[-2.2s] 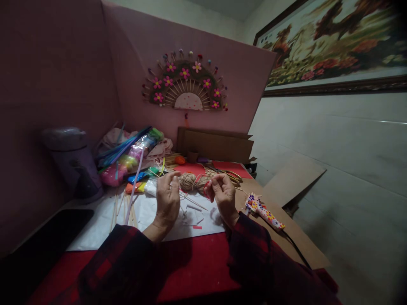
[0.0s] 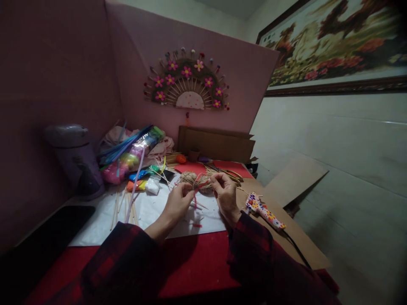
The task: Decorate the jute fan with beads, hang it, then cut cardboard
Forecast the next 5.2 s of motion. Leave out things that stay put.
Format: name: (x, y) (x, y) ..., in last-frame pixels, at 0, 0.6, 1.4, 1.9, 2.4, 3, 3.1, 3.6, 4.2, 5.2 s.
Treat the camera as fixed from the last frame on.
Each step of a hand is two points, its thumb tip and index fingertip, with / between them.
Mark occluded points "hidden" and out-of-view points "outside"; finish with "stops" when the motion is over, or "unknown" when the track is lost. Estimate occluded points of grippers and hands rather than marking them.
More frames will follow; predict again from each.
thin red string: (196, 195) (200, 201) (199, 187) (205, 197) (215, 181) (200, 200) (200, 202) (198, 202) (203, 205) (204, 202)
left hand: (199, 190)/(197, 190) (203, 193)/(201, 197) (197, 187)/(199, 184) (209, 197)/(207, 206) (188, 191)/(188, 186) (202, 190)/(199, 192) (202, 190)/(199, 192) (198, 185)/(191, 193) (199, 189)/(196, 195) (202, 192)/(194, 197)
right hand: (211, 177)/(212, 180) (209, 180)/(210, 184) (200, 185)/(202, 188) (211, 177)/(214, 183) (220, 173)/(220, 176) (199, 188)/(197, 180) (199, 188)/(197, 181) (195, 191)/(199, 194) (197, 190)/(200, 194) (204, 186)/(203, 190)

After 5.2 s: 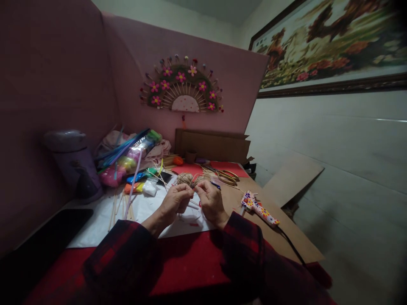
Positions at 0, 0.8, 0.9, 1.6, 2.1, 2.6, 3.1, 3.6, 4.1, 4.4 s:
thin red string: (199, 201) (204, 202) (203, 202) (203, 214) (200, 213) (201, 210) (200, 217) (198, 215) (196, 213) (195, 213)
left hand: (197, 191)/(189, 196) (235, 282)/(219, 281) (216, 214)/(207, 229) (190, 193)/(191, 198) (182, 182)/(178, 187) (197, 188)/(191, 195) (189, 193)/(192, 196) (189, 193)/(191, 196) (176, 178)/(178, 185) (196, 191)/(190, 197)
right hand: (199, 185)/(199, 189) (197, 185)/(199, 187) (195, 187)/(197, 189) (192, 193)/(194, 196) (194, 193)/(196, 197) (195, 192)/(194, 195) (194, 193)/(193, 196) stops

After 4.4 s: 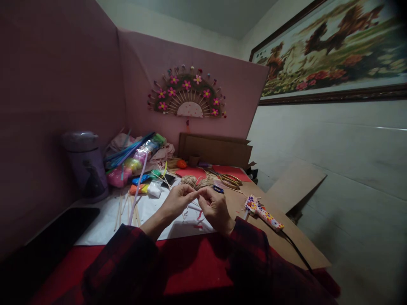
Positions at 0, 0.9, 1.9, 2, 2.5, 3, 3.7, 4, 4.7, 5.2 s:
thin red string: (200, 213) (199, 204) (200, 154) (195, 152) hidden hidden hidden hidden hidden hidden
left hand: (202, 192)/(195, 198) (206, 197)/(199, 202) (182, 201)/(185, 185) (180, 200)/(183, 183) (180, 194)/(179, 179) (177, 185)/(181, 176) (181, 184)/(183, 183) (183, 186)/(183, 186) (179, 188)/(178, 181) (176, 181)/(177, 185)
right hand: (199, 196)/(197, 198) (210, 180)/(211, 185) (198, 145)/(203, 148) (194, 144)/(198, 147) (187, 155)/(187, 152) (183, 178)/(180, 179) (188, 186)/(188, 190) (182, 193)/(183, 196) (197, 224)/(199, 223) (195, 218)/(194, 221)

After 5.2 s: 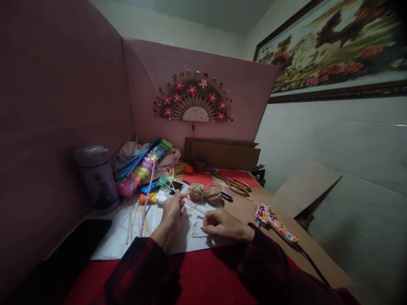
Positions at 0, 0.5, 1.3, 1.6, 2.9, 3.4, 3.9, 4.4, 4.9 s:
light purple pipe cleaner: (148, 195) (148, 195) (148, 195) (148, 195) (148, 195) (148, 195) (148, 195) (148, 190) (143, 152)
long wooden stick: (180, 191) (180, 191) (180, 191) (180, 191) (180, 191) (180, 191) (180, 191) (182, 191) (189, 186)
left hand: (185, 190)/(186, 195) (186, 187)/(190, 195) (205, 146)/(204, 148) (203, 144)/(201, 146) (202, 181)/(200, 178) unknown
right hand: (205, 230)/(205, 233) (200, 217)/(200, 220) (195, 213)/(195, 215) (193, 211)/(194, 213) unknown

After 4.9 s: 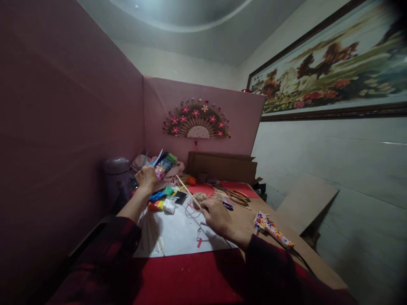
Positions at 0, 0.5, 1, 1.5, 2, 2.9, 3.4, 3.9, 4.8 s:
long wooden stick: (193, 197) (195, 225) (198, 240) (209, 189) (191, 198) (162, 214) stops
left hand: (156, 172)/(154, 173) (165, 168)/(162, 168) (187, 230)/(195, 222) (180, 225)/(181, 225) (163, 197)/(163, 197) (205, 213)/(206, 212) (208, 218)/(208, 219) (204, 221)/(207, 221) (203, 221)/(206, 224)
right hand: (204, 210)/(202, 215) (204, 229)/(197, 234) (201, 247)/(198, 250) (215, 193)/(210, 197) (203, 209)/(202, 217) (214, 188)/(214, 199) (211, 169)/(211, 166) (209, 170)/(210, 168) (221, 160)/(218, 160)

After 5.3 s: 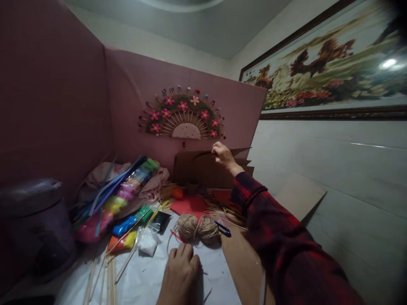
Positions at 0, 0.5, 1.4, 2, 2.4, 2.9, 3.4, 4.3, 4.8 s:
large cardboard sheet with curved cutout: (210, 170) (198, 178) (181, 238) (189, 238) (193, 228) (194, 222) (184, 215) (188, 215) (190, 214)
small cardboard strip: (205, 157) (209, 159) (201, 236) (191, 265) (192, 258) (194, 256) (186, 238) (191, 237) (191, 236)
left hand: (195, 262)/(197, 267) (178, 232)/(187, 220) (166, 220)/(175, 222) (171, 223)/(182, 225) (175, 226)/(187, 232) (189, 248)/(194, 237) (176, 243)/(183, 230) (174, 240)/(180, 225) (176, 247)/(185, 226)
right hand: (215, 155)/(212, 155) (224, 159)/(229, 164) (212, 235)/(217, 242) (209, 247)/(206, 247) (210, 243)/(207, 244) (209, 242)/(207, 242) unknown

